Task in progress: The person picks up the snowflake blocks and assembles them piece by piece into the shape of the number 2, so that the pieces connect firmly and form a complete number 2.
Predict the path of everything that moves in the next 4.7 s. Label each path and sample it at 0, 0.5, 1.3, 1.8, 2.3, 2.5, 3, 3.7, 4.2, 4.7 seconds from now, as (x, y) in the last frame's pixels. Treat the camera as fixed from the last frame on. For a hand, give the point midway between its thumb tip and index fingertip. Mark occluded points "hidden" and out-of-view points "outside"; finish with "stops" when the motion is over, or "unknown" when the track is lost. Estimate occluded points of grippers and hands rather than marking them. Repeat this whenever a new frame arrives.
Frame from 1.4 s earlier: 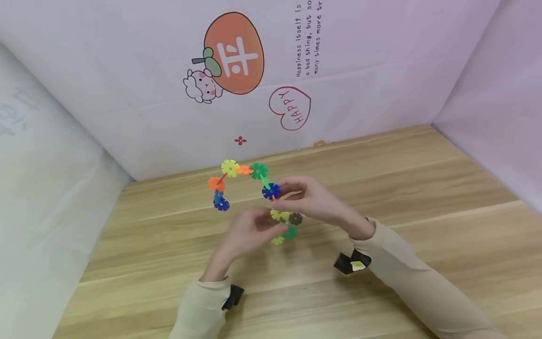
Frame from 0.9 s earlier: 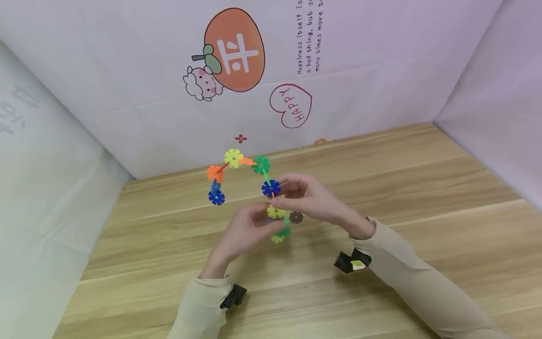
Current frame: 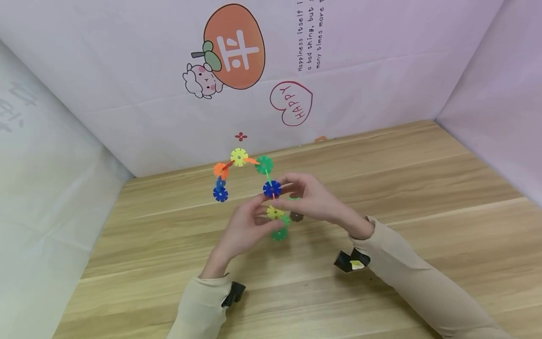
multicolored snowflake block chain: (272, 189) (277, 184) (266, 177) (266, 178) (264, 177) (258, 176) (258, 176) (260, 178) (261, 176) (259, 172)
brown snowflake block: (296, 216) (296, 216) (296, 216) (294, 213) (293, 213) (282, 206) (270, 213) (269, 214) (267, 214) (266, 210)
left hand: (288, 208) (292, 220) (280, 209) (279, 209) (274, 206) (270, 203) (270, 205) (269, 210) (269, 209) (272, 199)
right hand: (276, 198) (281, 193) (294, 207) (302, 214) (300, 212) (289, 205) (278, 214) (277, 216) (276, 215) (273, 210)

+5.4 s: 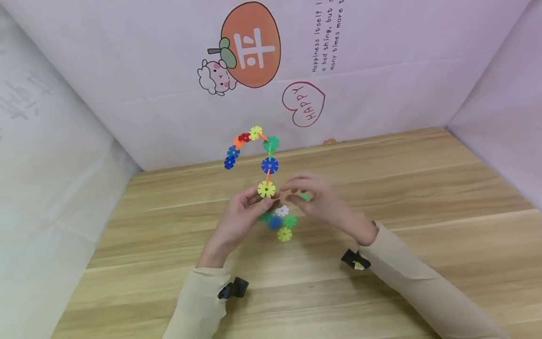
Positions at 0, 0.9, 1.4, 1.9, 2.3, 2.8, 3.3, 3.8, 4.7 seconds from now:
multicolored snowflake block chain: (269, 166) (271, 164) (271, 164) (273, 164) (277, 166) (279, 165) (283, 164) (280, 161) (259, 162)
pink snowflake block: hidden (316, 201) (318, 198) (295, 192) (290, 195) (290, 196) (288, 197) (289, 192) (276, 191)
right hand: (288, 195) (321, 204) (322, 202) (300, 194) (295, 196) (294, 197) (294, 197) (295, 193) (296, 217)

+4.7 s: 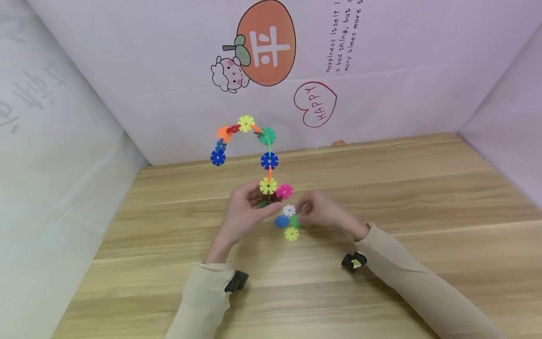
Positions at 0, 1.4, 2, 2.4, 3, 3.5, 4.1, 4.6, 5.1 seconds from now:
multicolored snowflake block chain: (269, 161) (272, 163) (276, 166) (277, 168) (282, 168) (280, 166) (277, 162) stops
green snowflake block: (296, 221) (308, 190) (303, 190) (303, 190) (301, 197) (298, 196) (299, 189) stops
right hand: (302, 217) (314, 190) (310, 189) (310, 191) (309, 196) (304, 196) (314, 190) (313, 199) (314, 201)

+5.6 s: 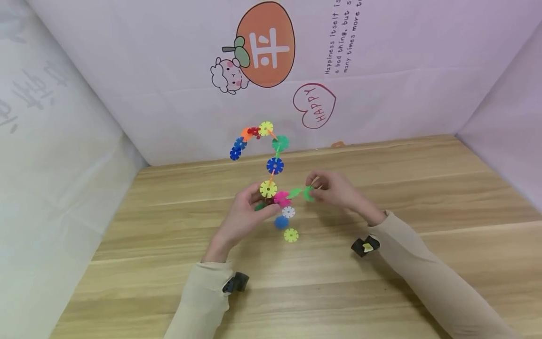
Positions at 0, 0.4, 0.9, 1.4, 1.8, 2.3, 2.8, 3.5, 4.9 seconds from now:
brown snowflake block: (270, 201) (267, 200) (268, 200) (268, 201) (267, 201) (265, 201) (264, 201) (262, 199) (257, 196)
pink snowflake block: (282, 199) (279, 199) (281, 199) (280, 199) (275, 198) (274, 198) (275, 197) (274, 195) (269, 192)
green snowflake block: (295, 193) (292, 193) (293, 191) (292, 193) (289, 195) (288, 194) (288, 193) (287, 192) (283, 189)
green snowflake block: (308, 193) (304, 186) (305, 184) (303, 186) (299, 187) (298, 187) (298, 186) (298, 188) (293, 186)
right hand: (314, 191) (309, 185) (309, 183) (307, 187) (304, 190) (303, 191) (300, 189) (299, 189) (295, 236)

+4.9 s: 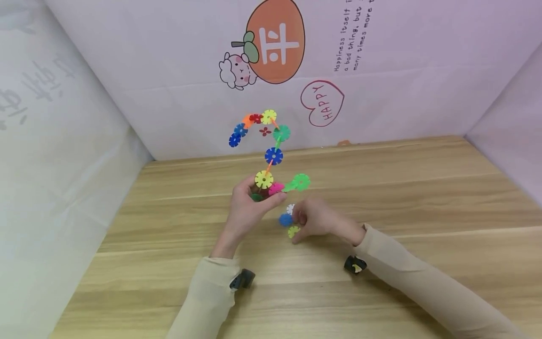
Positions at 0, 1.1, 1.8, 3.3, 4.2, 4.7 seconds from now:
yellow snowflake block: (293, 232) (319, 179) (315, 184) (315, 180) (311, 179) (310, 178)
right hand: (301, 233) (325, 180) (319, 188) (314, 184) (304, 200) (297, 207)

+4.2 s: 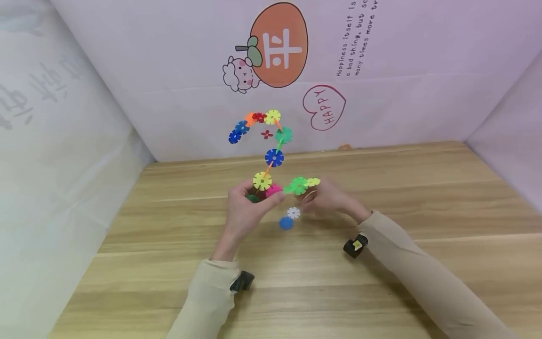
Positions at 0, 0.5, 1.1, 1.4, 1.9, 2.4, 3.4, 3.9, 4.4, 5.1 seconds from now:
multicolored snowflake block chain: (274, 158) (274, 157) (273, 158) (269, 157) (270, 159) (268, 159) (268, 158) stops
white snowflake block: (293, 213) (293, 212) (300, 210) (307, 194) (320, 178) (319, 179) (317, 177) stops
right hand: (305, 204) (298, 210) (304, 207) (312, 191) (320, 180) (318, 178) (316, 167) (317, 180) (294, 207) (287, 225)

